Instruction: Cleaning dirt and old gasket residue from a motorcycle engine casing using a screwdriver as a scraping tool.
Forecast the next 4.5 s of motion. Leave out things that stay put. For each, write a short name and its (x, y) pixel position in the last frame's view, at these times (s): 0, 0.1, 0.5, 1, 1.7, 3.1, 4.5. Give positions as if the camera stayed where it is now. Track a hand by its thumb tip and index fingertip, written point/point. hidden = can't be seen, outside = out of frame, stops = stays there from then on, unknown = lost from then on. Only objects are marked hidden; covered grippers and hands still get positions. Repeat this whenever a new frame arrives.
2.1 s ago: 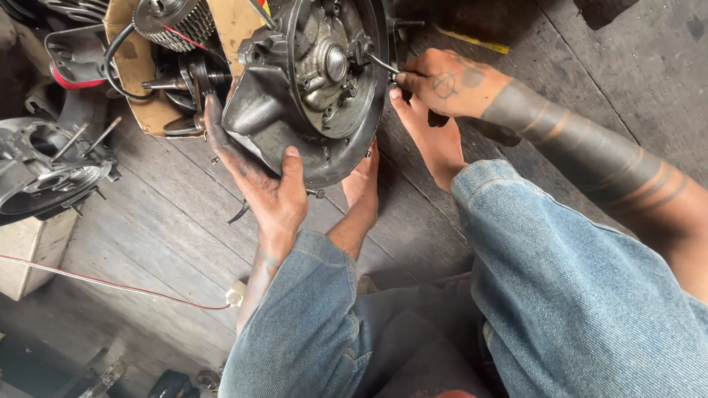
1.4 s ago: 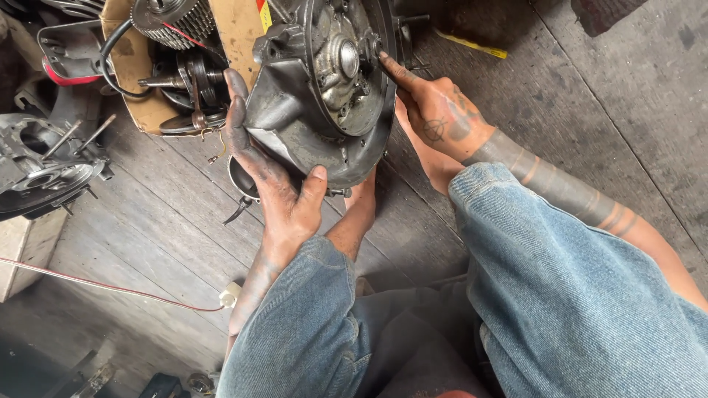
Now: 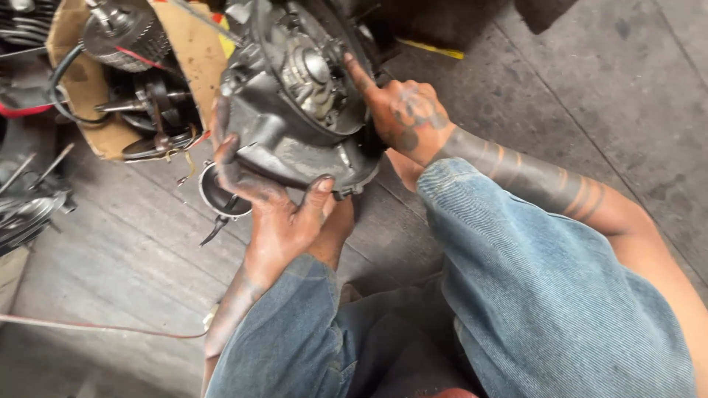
gray metal engine casing: (301, 91) (308, 88) (315, 95) (302, 99) (281, 100) (281, 103) (289, 95)
dark-handled screwdriver: (437, 138) hidden hidden hidden (412, 103) (409, 110) (403, 115)
left hand: (330, 173)/(238, 132) (331, 171)/(237, 128) (337, 176)/(253, 132) (322, 173)/(235, 133) (283, 174)/(211, 137) (283, 175)/(218, 143) (285, 168)/(222, 133)
right hand: (385, 109)/(355, 50) (386, 106)/(356, 45) (388, 92)/(356, 38) (386, 100)/(351, 47) (365, 116)/(337, 113) (365, 124)/(361, 121) (356, 126)/(347, 123)

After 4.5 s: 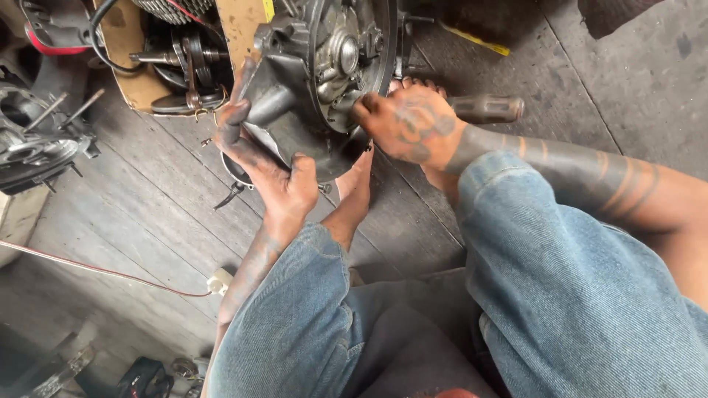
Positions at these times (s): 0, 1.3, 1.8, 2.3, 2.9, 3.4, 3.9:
gray metal engine casing: (323, 73) (314, 69) (318, 72) (314, 72) (310, 61) (316, 70) (316, 77)
dark-handled screwdriver: (431, 108) (433, 100) (427, 106) (428, 97) (458, 86) (465, 85) (450, 57)
left hand: (308, 150)/(249, 106) (305, 149)/(271, 105) (292, 158)/(234, 106) (288, 156)/(228, 100) (276, 135)/(198, 98) (291, 138)/(212, 98) (292, 161)/(235, 113)
right hand: (381, 114)/(372, 110) (387, 104)/(375, 87) (381, 108)/(375, 97) (391, 89)/(386, 82) (408, 89)/(403, 80) (396, 84)/(397, 57) (391, 80)/(392, 71)

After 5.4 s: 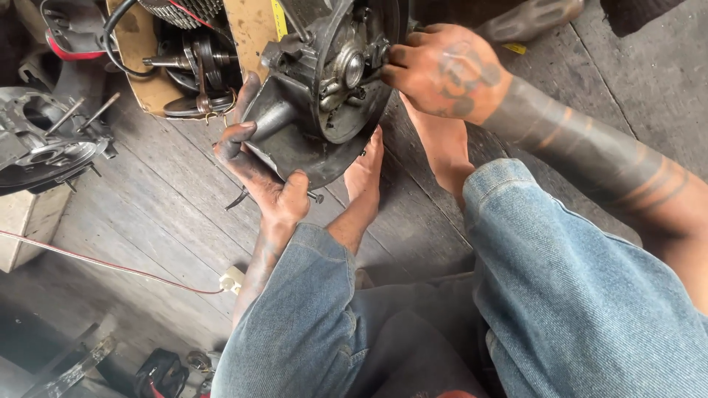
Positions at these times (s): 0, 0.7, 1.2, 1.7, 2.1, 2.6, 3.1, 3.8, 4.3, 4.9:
gray metal engine casing: (324, 82) (321, 83) (319, 84) (324, 86) (334, 80) (338, 52) (346, 11) (349, 67) (337, 70) (369, 45)
dark-handled screwdriver: (465, 45) (465, 49) (473, 70) (446, 86) (432, 75) (464, 92) (505, 61) (475, 105) (603, 60) (523, 98)
left hand: (356, 148)/(342, 128) (370, 143)/(366, 124) (367, 146)/(369, 126) (305, 169)/(259, 136) (313, 162)/(267, 124) (317, 57)/(210, 19) unknown
right hand: (402, 83)/(397, 72) (404, 92)/(395, 86) (407, 96)/(400, 87) (384, 122)/(381, 116) (374, 110)/(366, 107) (436, 101)/(422, 69) (445, 70)/(454, 45) (422, 123)/(431, 103) (567, 20)/(570, 30) (428, 101)/(435, 95)

